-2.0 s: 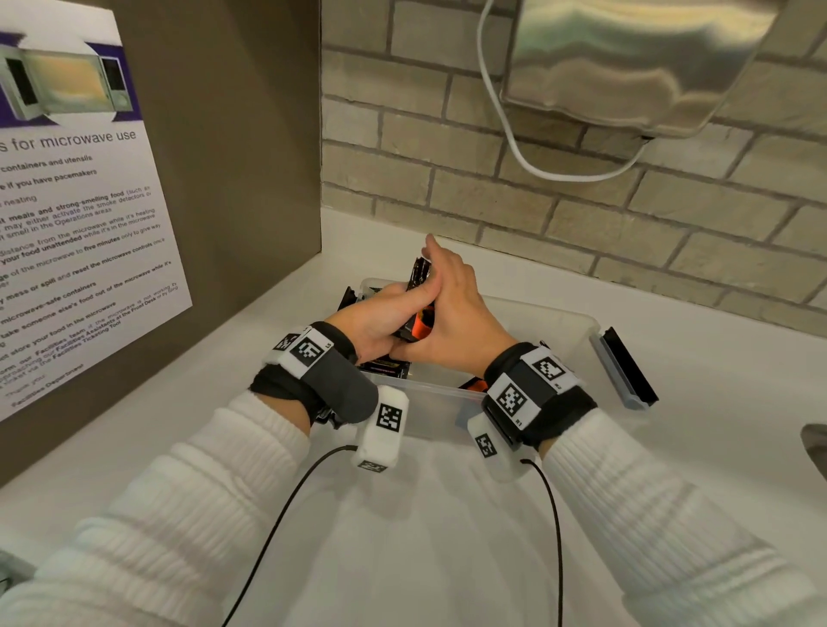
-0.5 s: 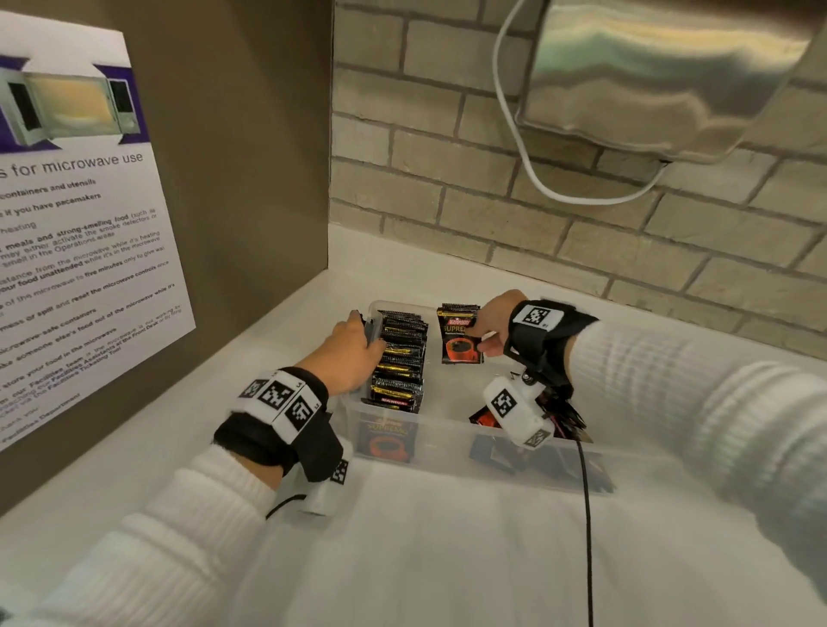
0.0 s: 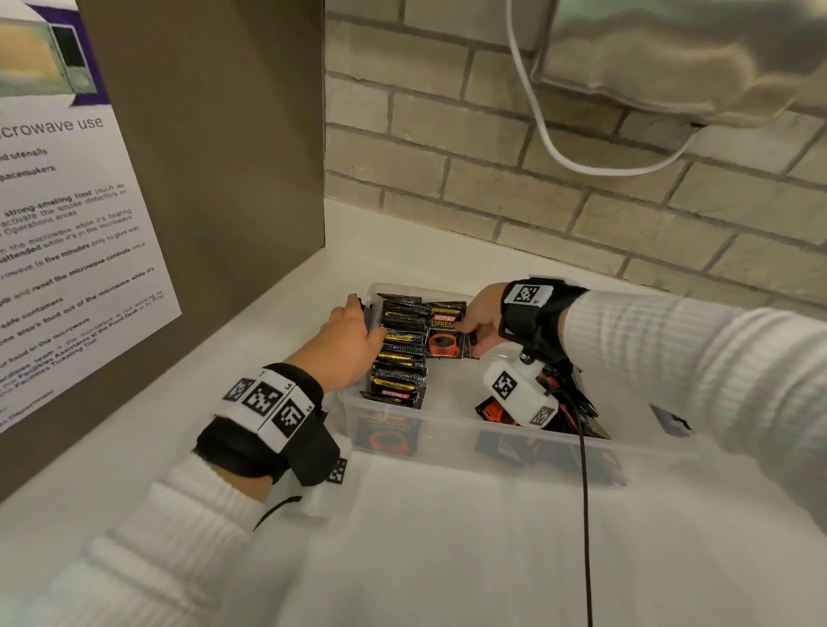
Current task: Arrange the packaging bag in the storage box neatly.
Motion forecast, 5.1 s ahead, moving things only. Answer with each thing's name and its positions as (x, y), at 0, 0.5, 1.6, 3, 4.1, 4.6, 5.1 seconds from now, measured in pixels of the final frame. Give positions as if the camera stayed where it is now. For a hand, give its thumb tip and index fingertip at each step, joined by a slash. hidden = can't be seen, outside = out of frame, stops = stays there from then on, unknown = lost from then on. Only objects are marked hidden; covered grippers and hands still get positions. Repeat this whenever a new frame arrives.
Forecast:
second bunch of black coffee sachets: hidden hidden (529, 419) (477, 323) (461, 323) (472, 340) (443, 346)
left hand: (385, 325)/(362, 305) (383, 325)/(361, 305) (383, 326)/(365, 312) (421, 308)/(419, 287) (453, 311)/(449, 285) (390, 327)/(373, 312) (387, 324)/(378, 312)

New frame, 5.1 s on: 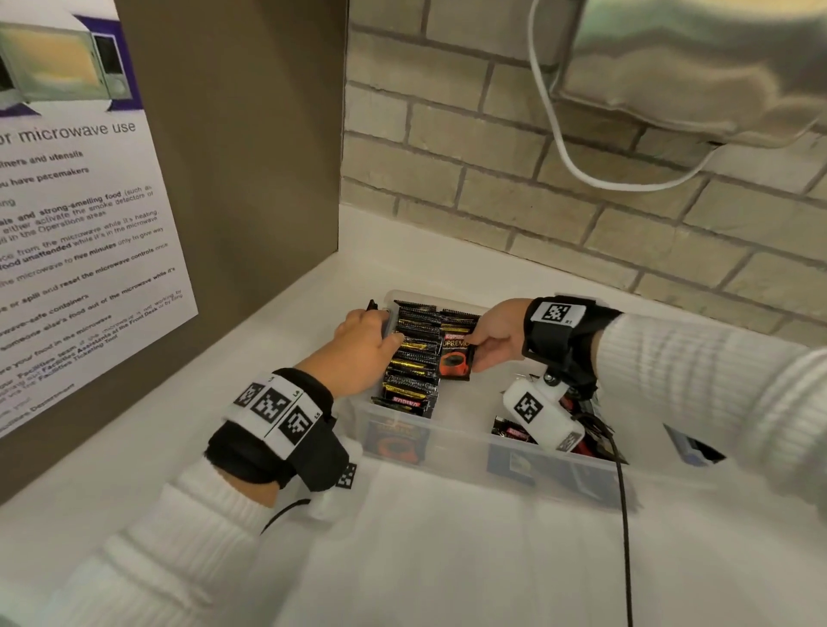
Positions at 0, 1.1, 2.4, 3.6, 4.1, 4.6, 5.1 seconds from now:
second bunch of black coffee sachets: (455, 356) (478, 372) (478, 372) (478, 372) (478, 372) hidden hidden
third bunch of black coffee sachets: hidden (552, 426) (515, 329) (501, 329) (486, 324) (491, 345) (469, 329)
left hand: (399, 331)/(390, 319) (395, 333)/(387, 309) (534, 324)/(545, 324) (465, 339)/(476, 324) (453, 311)/(469, 310) (490, 341)/(482, 319) (404, 255)/(404, 261)
right hand: (473, 347)/(465, 344) (591, 448)/(569, 431) (535, 318)/(547, 327) (519, 316)/(499, 309) (538, 340)/(565, 310) (487, 330)/(499, 320) (491, 341)/(471, 335)

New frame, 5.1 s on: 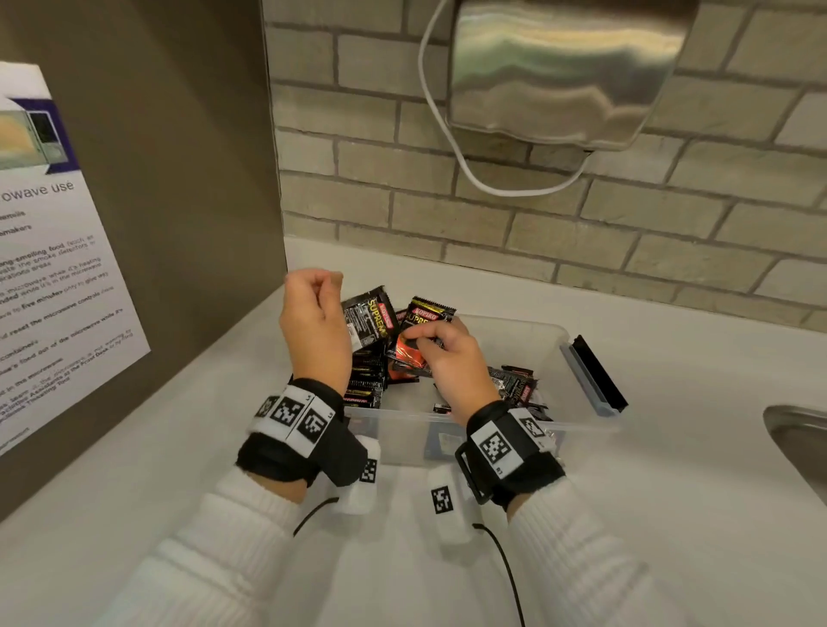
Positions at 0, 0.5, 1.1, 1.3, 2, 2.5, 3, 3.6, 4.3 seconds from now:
third bunch of black coffee sachets: (398, 326) (426, 345) (410, 335) (405, 342) (404, 336) (388, 342) (380, 342) (397, 327) (404, 366)
left hand: (329, 269)/(331, 273) (448, 341)/(440, 320) (405, 314)/(419, 319) (412, 326)/(421, 324) (407, 313)/(415, 324) (404, 310)/(419, 320) (392, 298)/(417, 315) (397, 329)/(396, 306) (348, 346)/(333, 327)
right hand: (421, 335)/(402, 332) (414, 333)/(403, 335) (396, 341)/(423, 288) (396, 335)/(420, 291) (447, 307)/(435, 289) (400, 352)/(392, 269) (374, 374)/(373, 298) (407, 333)/(403, 321) (405, 327)/(418, 367)

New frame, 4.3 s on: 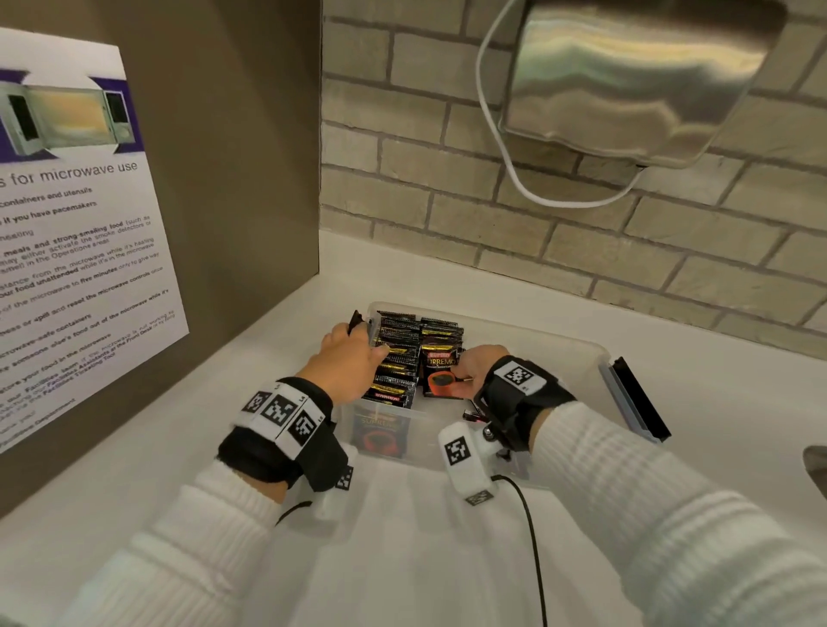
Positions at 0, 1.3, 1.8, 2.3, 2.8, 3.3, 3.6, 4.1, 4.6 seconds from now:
fourth bunch of black coffee sachets: hidden hidden (489, 406) (491, 420) (518, 378) (459, 337) (453, 330) (454, 327) (444, 320)
left hand: (382, 345)/(367, 324) (384, 343)/(373, 328) (378, 343)/(370, 322) (372, 350)/(367, 327) (383, 343)/(372, 324) (434, 343)/(424, 305) (423, 330)/(415, 317) (410, 334)/(419, 318) (429, 336)/(417, 297)
right hand: (441, 331)/(450, 372) (424, 355)/(428, 365) (485, 405)/(482, 387) (506, 472)/(484, 403) (516, 399)/(511, 370) (476, 350)/(470, 333) (477, 348)/(484, 334) (494, 360)/(486, 334) (463, 337)/(459, 336)

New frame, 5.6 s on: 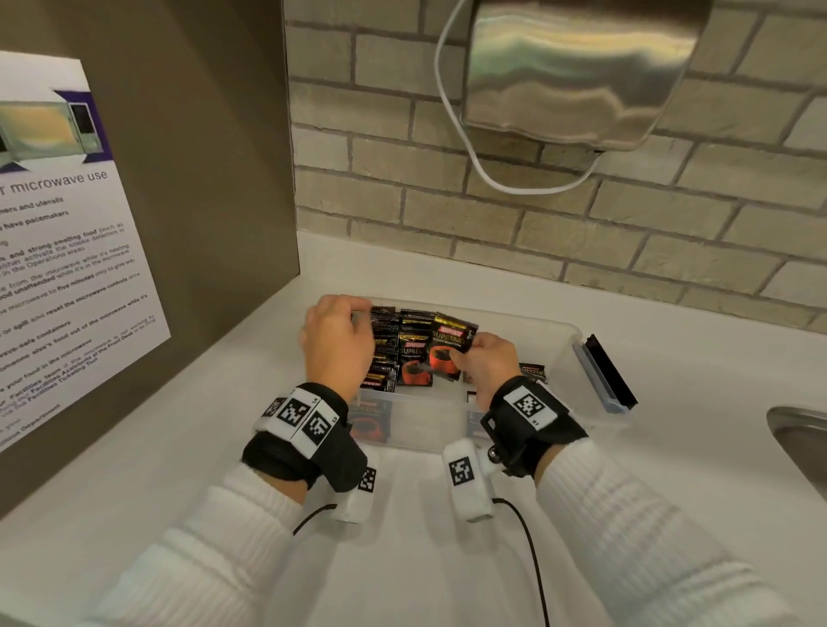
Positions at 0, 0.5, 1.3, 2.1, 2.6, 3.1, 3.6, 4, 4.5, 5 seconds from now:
fourth bunch of black coffee sachets: (448, 346) (417, 373) (412, 373) (419, 389) stops
fifth bunch of black coffee sachets: hidden hidden hidden (512, 388) (531, 408) (543, 411) (554, 346) (469, 306) (462, 312) (481, 316)
left hand: (363, 306)/(367, 300) (353, 333)/(345, 335) (355, 335)/(347, 337) (357, 335)/(352, 332) (357, 340)/(350, 333) (355, 339)/(347, 332) (356, 336)/(348, 331) (438, 290)/(437, 277) (415, 312)/(415, 297) (395, 286)/(399, 299)
right hand: (450, 352)/(453, 341) (422, 362)/(418, 354) (416, 369)/(413, 372) (518, 405)/(487, 357) (533, 416)/(515, 388) (566, 427)/(540, 417) (557, 340)/(547, 321) (482, 317)/(483, 290) (488, 315)/(489, 310) (495, 319)/(493, 315)

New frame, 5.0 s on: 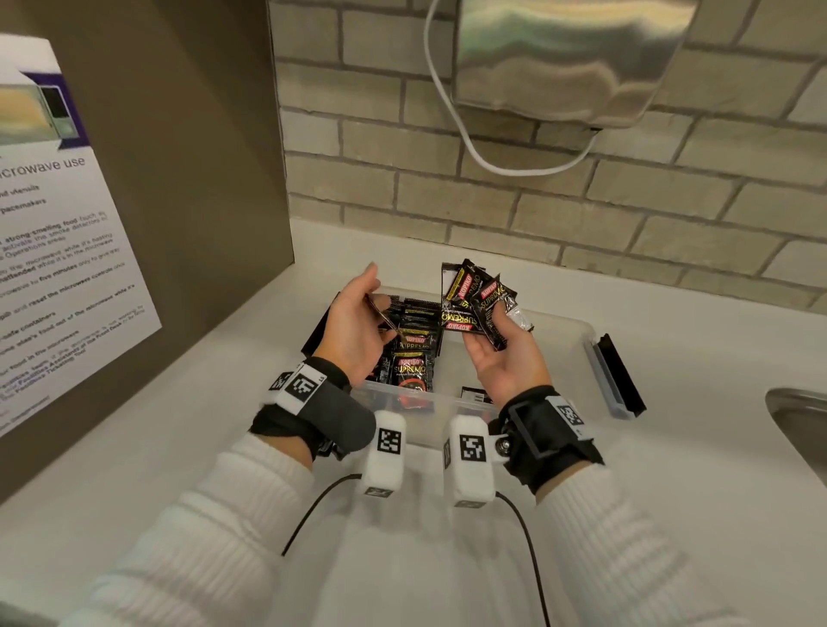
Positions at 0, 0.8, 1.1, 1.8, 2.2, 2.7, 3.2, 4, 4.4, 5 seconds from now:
fifth bunch of black coffee sachets: (473, 301) (436, 304) (445, 301) (429, 328) (433, 320) (406, 323) (423, 308) (422, 311) (405, 306) (418, 311)
left hand: (384, 272)/(389, 285) (422, 311)/(407, 288) (412, 306)/(413, 291) (403, 270)/(440, 302) (406, 290)/(422, 274) (395, 273)/(421, 287) (392, 278)/(410, 278) (394, 268)/(411, 284) (379, 262)/(437, 287) (422, 300)/(434, 306)
right hand: (488, 304)/(486, 300) (472, 304)/(468, 299) (493, 299)/(485, 298) (447, 316)/(450, 296) (465, 308)/(473, 294) (416, 343)/(409, 323) (466, 308)/(469, 293) (461, 312)/(469, 303) (413, 324)/(410, 309) (426, 310)/(453, 286)

